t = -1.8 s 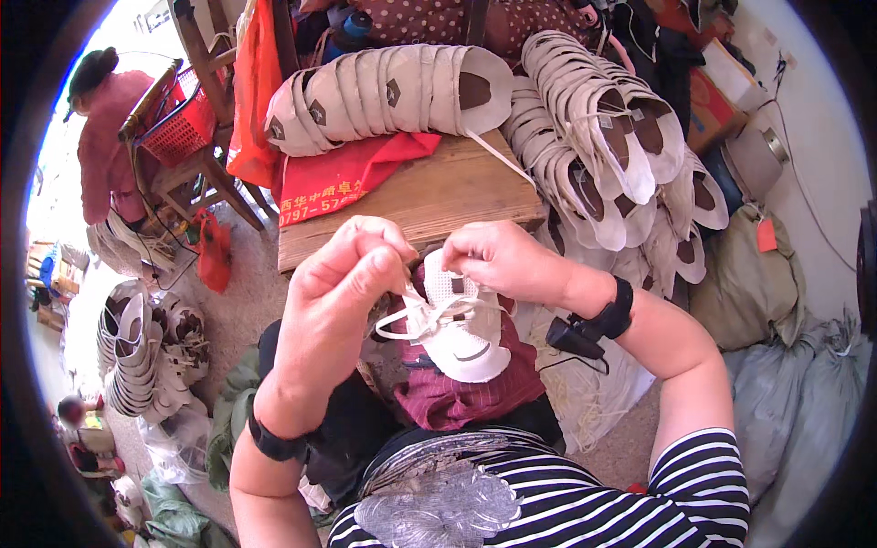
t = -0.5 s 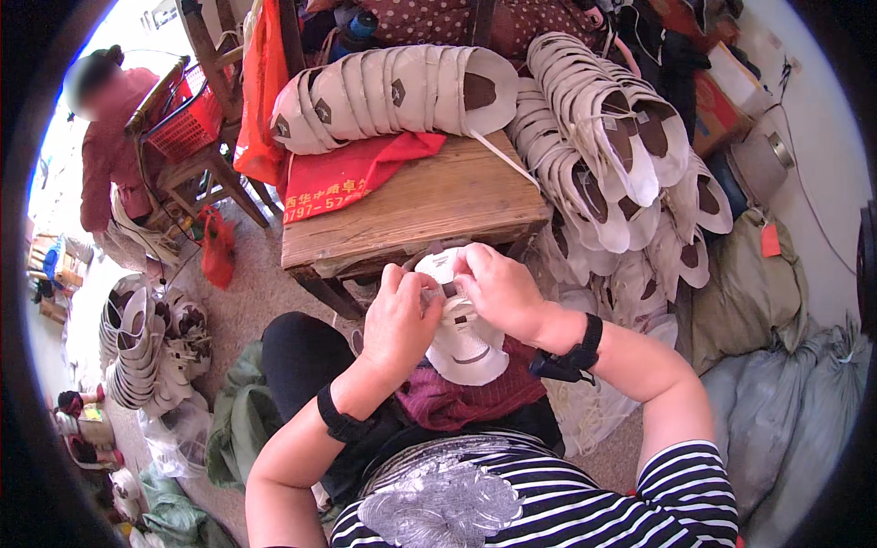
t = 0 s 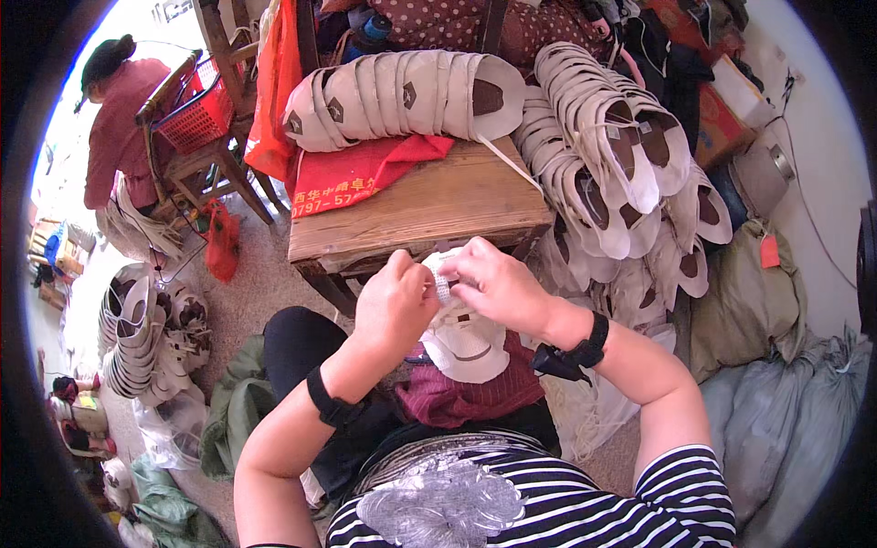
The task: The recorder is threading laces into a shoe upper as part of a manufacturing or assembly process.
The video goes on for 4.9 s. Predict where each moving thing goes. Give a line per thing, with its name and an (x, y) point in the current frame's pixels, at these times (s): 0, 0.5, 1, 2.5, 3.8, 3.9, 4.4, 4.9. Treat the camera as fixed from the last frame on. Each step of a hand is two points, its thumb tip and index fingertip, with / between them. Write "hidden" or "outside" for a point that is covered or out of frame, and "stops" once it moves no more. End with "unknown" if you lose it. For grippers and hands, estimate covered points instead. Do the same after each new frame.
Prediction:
cream flat shoelace: (454, 311) (444, 317) (460, 302) (462, 302) (472, 297) (468, 299) stops
left hand: (431, 288)/(425, 281) (427, 301)/(428, 297) (437, 290)/(436, 285) (448, 287)/(444, 281) (426, 284)/(426, 271) (434, 284)/(431, 270) (379, 259)/(382, 251) (281, 235)/(275, 233)
right hand: (456, 285)/(455, 276) (354, 221)/(347, 211) (466, 250)/(470, 234) (479, 288)/(484, 280) (584, 259)/(585, 250) (516, 294)/(519, 282) (501, 313)/(501, 316) (495, 299)/(490, 298)

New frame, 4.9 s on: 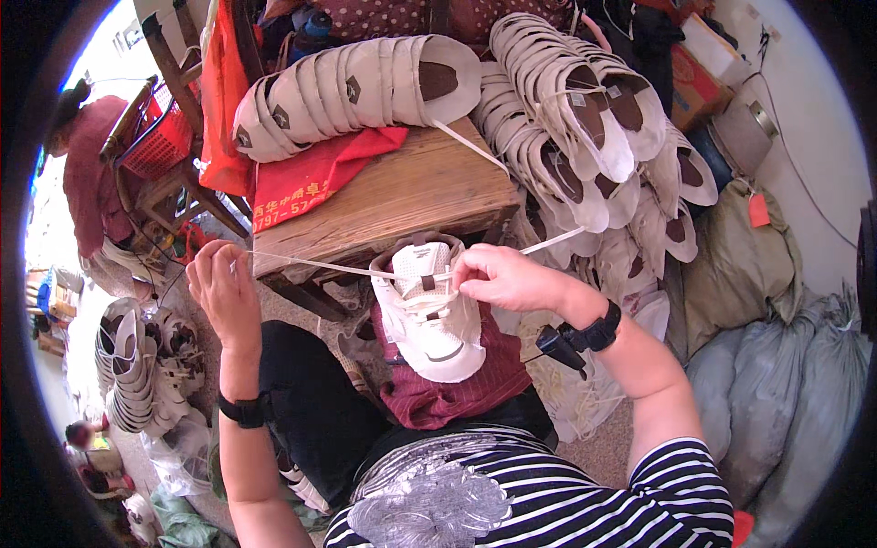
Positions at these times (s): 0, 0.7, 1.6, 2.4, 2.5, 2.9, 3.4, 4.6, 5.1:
white shoe upper: (432, 312) (430, 312) (431, 310) (431, 310) (431, 310) (431, 310) (431, 310) (431, 311) (450, 311)
left hand: (241, 256)/(235, 254) (231, 272)/(227, 271) (234, 315)/(235, 309) (181, 320)/(183, 307) (177, 320)/(178, 307) (341, 289)/(348, 284) (384, 297)/(385, 308) (383, 291)/(389, 273) (416, 279)/(406, 281)
right hand: (463, 292)/(459, 290) (453, 272)/(456, 263) (455, 265)/(455, 281) (618, 259)/(613, 254) (625, 264)/(620, 258) (487, 272)/(483, 271) (460, 276)/(465, 279) (465, 267)/(450, 256) (466, 268)/(474, 271)

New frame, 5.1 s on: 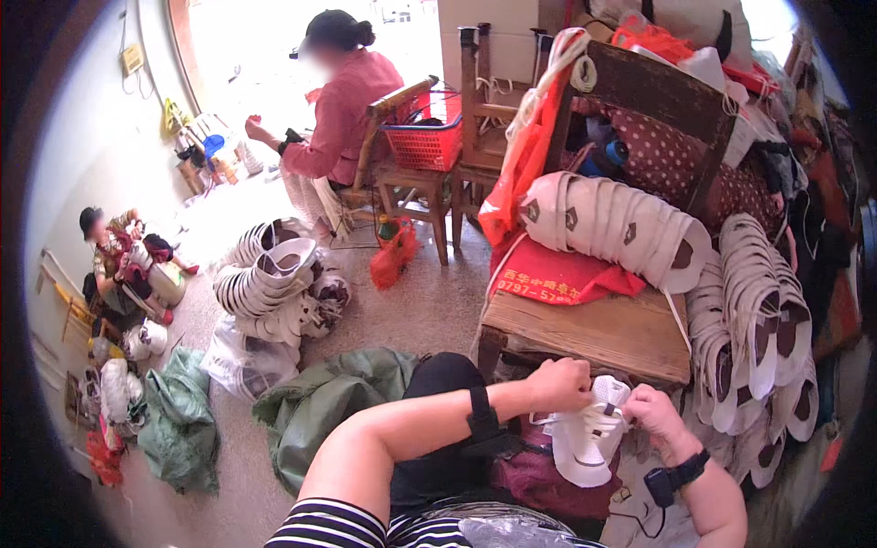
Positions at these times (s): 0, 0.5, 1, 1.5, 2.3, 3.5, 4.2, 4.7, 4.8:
left hand: (588, 397)/(576, 393) (611, 382)/(607, 388) (606, 424)/(614, 421) (557, 341)/(562, 346) (548, 379)/(545, 389) (564, 390)/(570, 376) stops
right hand: (623, 409)/(626, 414) (628, 401)/(629, 406) (623, 392)/(614, 406) (657, 383)/(659, 364) (631, 408)/(629, 405) (624, 408)/(620, 390) (621, 406)/(619, 389) stops

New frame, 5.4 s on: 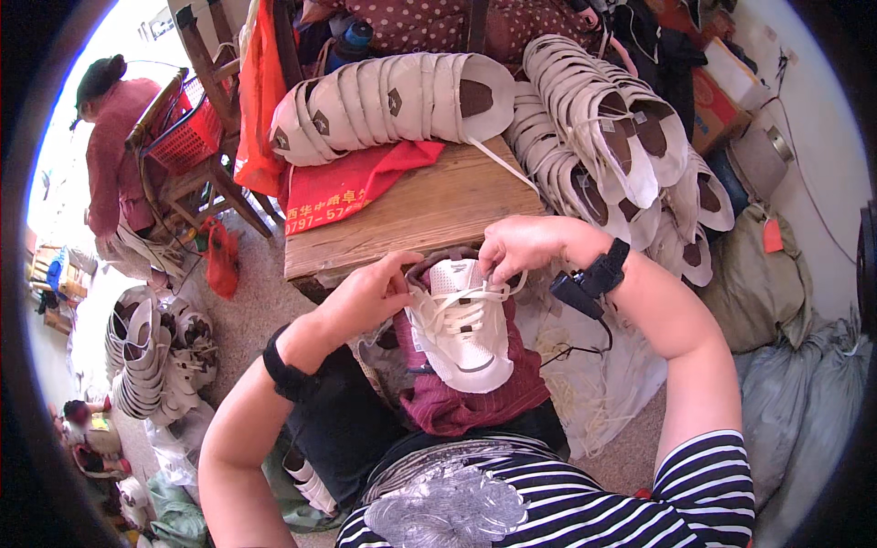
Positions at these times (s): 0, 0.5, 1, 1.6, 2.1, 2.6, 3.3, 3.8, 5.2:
white shoe upper: (460, 326) (461, 327) (458, 330) (455, 336) (456, 321) (459, 322) (456, 331) (483, 381) (455, 382)
cream flat shoelace: (458, 310) (459, 308) (452, 312) (431, 320) (455, 300) (457, 307) (454, 310) hidden hidden
white shoe upper: hidden hidden hidden hidden hidden (355, 378) (363, 239) (445, 291) (445, 312)
left hand: (412, 298)/(419, 265) (418, 293)/(427, 271) (410, 298)/(413, 287) (389, 300)/(387, 292) (373, 347)/(362, 326) (363, 346)/(361, 342) (386, 297)/(378, 269) (473, 371)/(491, 348) (428, 273)/(409, 247)
right hand: (496, 289)/(486, 275) (477, 283)/(481, 282) (434, 269)/(433, 266) (428, 293)/(431, 289) (495, 248)/(497, 246) (478, 274)/(485, 267) (478, 249)/(474, 250) (484, 220)/(466, 230) (543, 315)/(537, 322)

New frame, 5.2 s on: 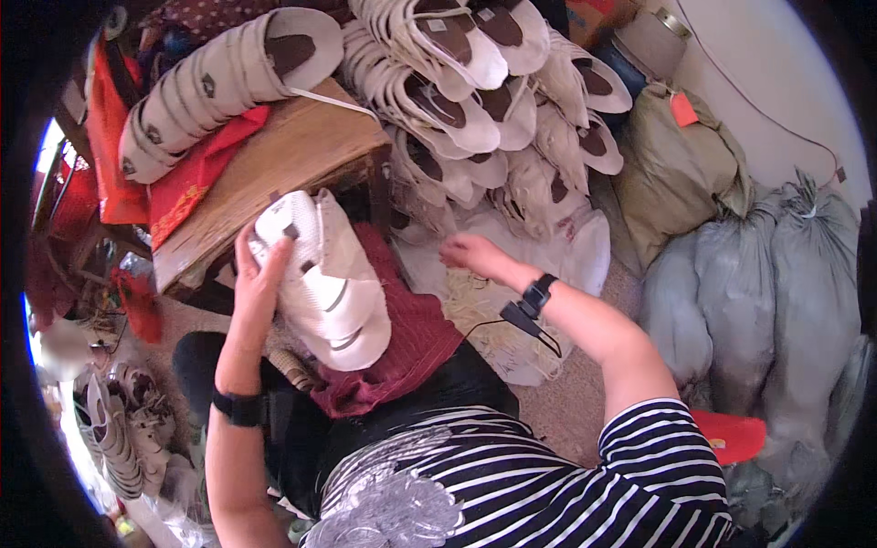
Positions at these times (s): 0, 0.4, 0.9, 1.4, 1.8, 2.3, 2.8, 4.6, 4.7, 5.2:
white shoe upper: (354, 345) (354, 364) (356, 360) (356, 349) (356, 349) hidden hidden hidden hidden hidden
cream flat shoelace: hidden hidden (476, 256) (469, 225) (347, 265) (375, 314) (412, 323) (328, 286) (324, 285) (316, 272)
left hand: (281, 238)/(264, 219) (274, 250)/(254, 230) (273, 248)/(256, 232) (275, 254)/(237, 210) (307, 291)/(329, 291) (362, 336)/(374, 339) (400, 389)/(413, 384) (384, 371)/(375, 322) (383, 368)/(376, 318) (302, 287)/(292, 265)
right hand: (440, 247)/(438, 257) (470, 317)/(469, 301) (483, 215)/(481, 217) (464, 170)/(457, 169) (374, 220)/(353, 236) (384, 208)/(368, 210) (405, 191)/(388, 207) (339, 279)/(343, 273) (331, 275)/(337, 270) (328, 268)/(333, 261)

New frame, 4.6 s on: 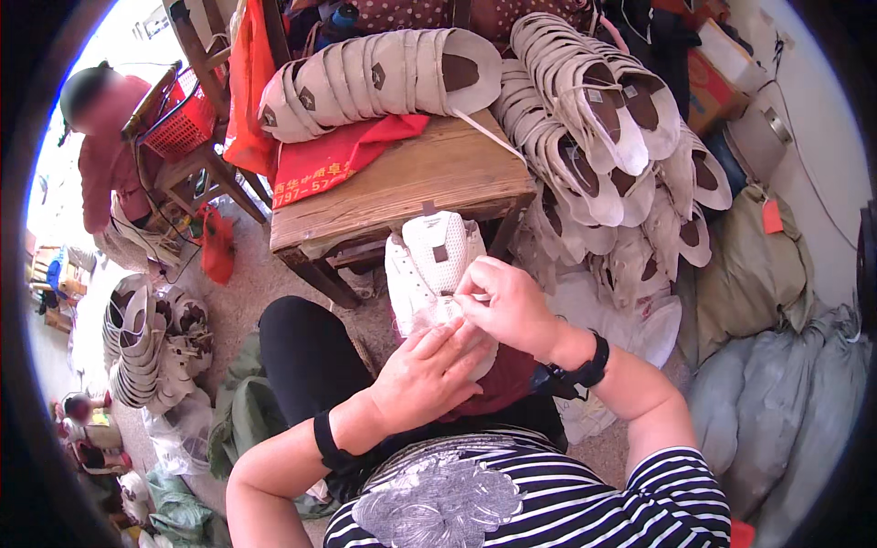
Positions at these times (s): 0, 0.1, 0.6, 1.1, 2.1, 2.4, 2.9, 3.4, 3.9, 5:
cream flat shoelace: (451, 303) (447, 301) (444, 287) (446, 285) (449, 287) (450, 286) (449, 286) (445, 285) (431, 292) (440, 282)
left hand: (474, 390)/(484, 346) (474, 388)/(487, 343) (425, 295)/(426, 274) (426, 299)/(433, 285) (237, 308)/(230, 290) (383, 290)/(391, 285) (423, 298)/(424, 315) (423, 292)/(427, 308) (413, 299)/(415, 273) (428, 249)/(423, 255)
right hand: (463, 299)/(469, 295) (457, 293)/(464, 291) (456, 287)/(462, 281) (455, 284)/(458, 278) (620, 303)/(616, 295) (634, 340)/(631, 337) (512, 282)/(510, 287) (472, 284)/(477, 284) (463, 279)/(475, 273) (465, 277)/(475, 275)

